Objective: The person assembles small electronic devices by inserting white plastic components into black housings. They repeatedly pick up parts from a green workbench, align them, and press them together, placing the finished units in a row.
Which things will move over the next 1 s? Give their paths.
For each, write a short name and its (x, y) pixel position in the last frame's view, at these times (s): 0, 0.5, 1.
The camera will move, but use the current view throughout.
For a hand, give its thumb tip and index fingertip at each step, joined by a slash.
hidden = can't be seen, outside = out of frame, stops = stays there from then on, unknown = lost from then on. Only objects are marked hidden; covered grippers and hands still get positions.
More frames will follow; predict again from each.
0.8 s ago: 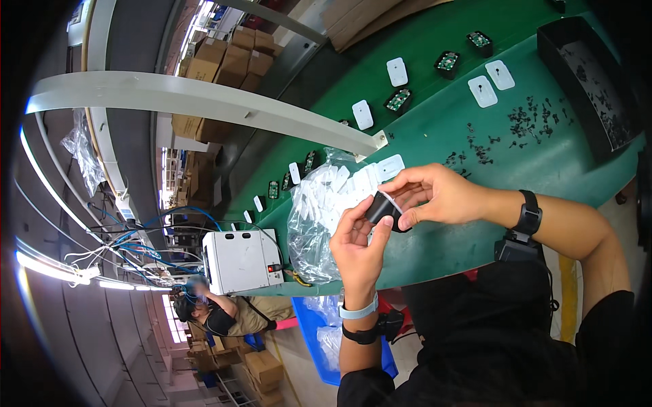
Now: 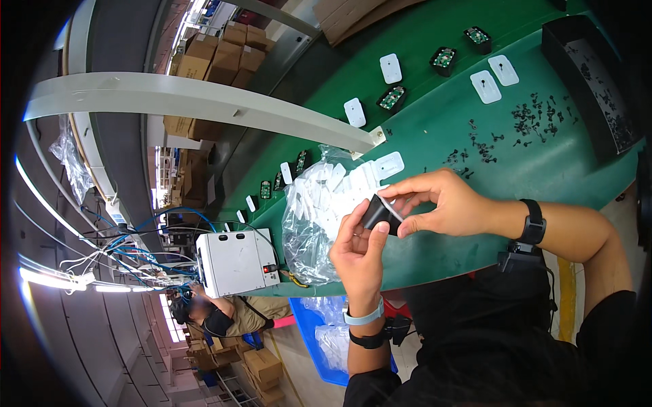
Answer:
black plastic housing: (380, 216) (388, 212) (402, 240)
white plastic cover: (390, 208) (399, 207) (408, 239)
left hand: (384, 225)/(367, 202) (394, 221)/(373, 198) (409, 247)/(388, 230)
right hand: (404, 234)/(381, 195) (410, 235)/(394, 199) (418, 249)/(387, 228)

